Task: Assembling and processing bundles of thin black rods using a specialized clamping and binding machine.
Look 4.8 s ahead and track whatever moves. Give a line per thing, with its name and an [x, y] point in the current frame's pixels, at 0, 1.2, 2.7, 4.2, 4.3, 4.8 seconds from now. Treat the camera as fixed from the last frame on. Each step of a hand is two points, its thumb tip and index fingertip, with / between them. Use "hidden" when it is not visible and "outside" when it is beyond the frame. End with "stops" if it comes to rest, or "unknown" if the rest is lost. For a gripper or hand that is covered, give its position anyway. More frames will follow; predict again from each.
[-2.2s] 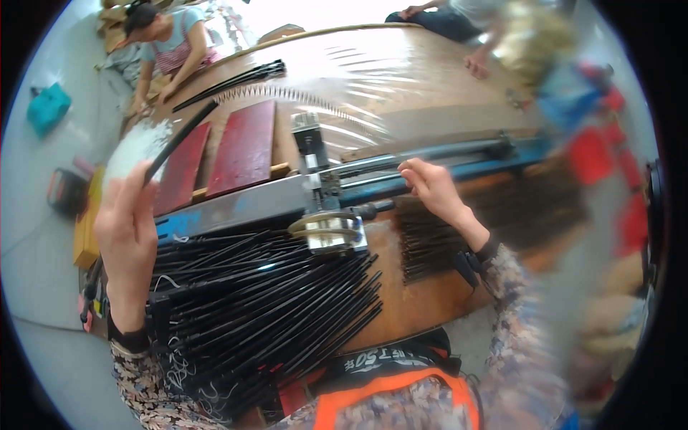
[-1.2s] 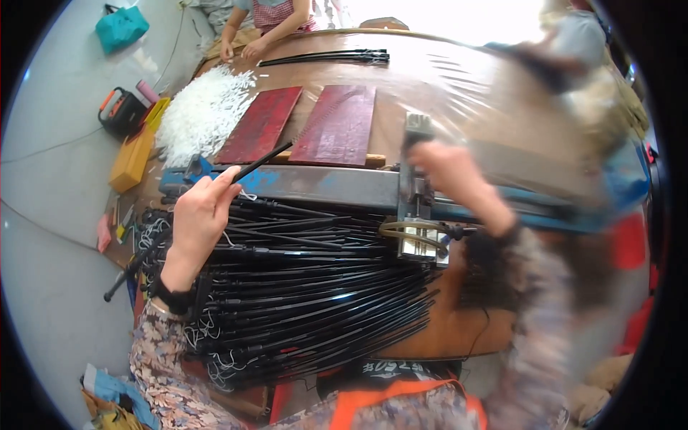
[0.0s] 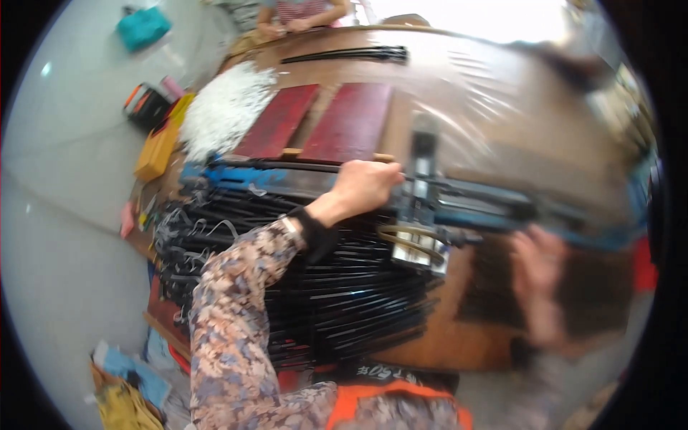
thin black rod: [306, 167] [357, 65] stops
thin black rod: hidden hidden [375, 286] [450, 206] [444, 194] [441, 179]
long thin coil spring: hidden hidden hidden [552, 286] [555, 279] [538, 263]
left hand: [400, 178]/[390, 179] [357, 244]/[350, 242] [399, 298]/[412, 290] [471, 237]/[496, 231] [470, 231]/[499, 221] [462, 206]/[491, 199]
right hand: [522, 253]/[522, 239] [475, 272]/[481, 260] [491, 289]/[506, 291] [541, 271]/[557, 252] [554, 273]/[568, 261] [546, 273]/[553, 266]

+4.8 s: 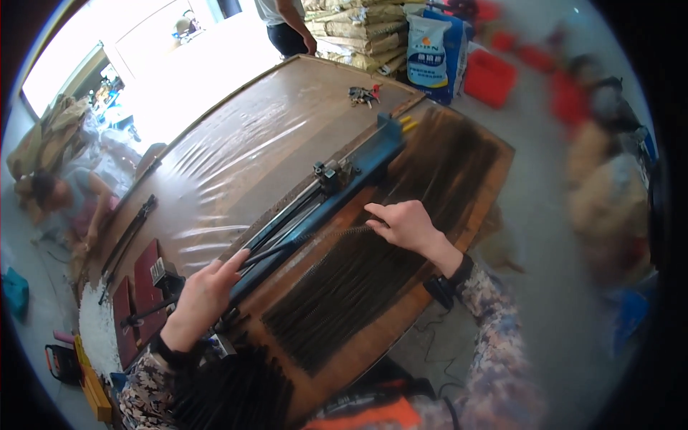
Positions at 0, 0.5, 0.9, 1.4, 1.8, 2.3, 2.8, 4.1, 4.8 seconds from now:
thin black rod: [204, 286] [198, 307] [206, 320] [209, 357] [266, 370] [267, 380] hidden [177, 392] outside
long thin coil spring: [355, 229] [347, 229] [335, 270] [347, 264] [363, 280] hidden hidden [249, 248] [202, 273]
left hand: [240, 282]/[248, 256] [234, 295]/[240, 268] [242, 312]/[252, 278] [249, 337]/[254, 317] [300, 352]/[299, 335] [301, 368]/[304, 363] [274, 368]/[276, 351] [182, 378]/[175, 366] outside/[220, 427]
right hand: [370, 225]/[368, 214] [373, 236]/[367, 222] [333, 257]/[332, 255] [352, 260]/[350, 254] [367, 282]/[366, 274] [362, 301]/[361, 297] [351, 317]/[345, 302] [324, 253]/[314, 251] [287, 317]/[286, 311]

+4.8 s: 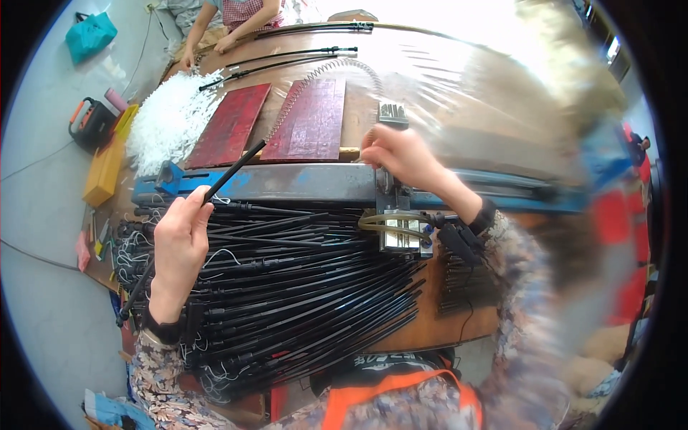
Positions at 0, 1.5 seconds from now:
thin black rod: [185, 218] [268, 169]
left hand: [206, 206]/[206, 185] [356, 171]/[344, 172]
right hand: [364, 155]/[367, 152] [479, 222]/[479, 207]

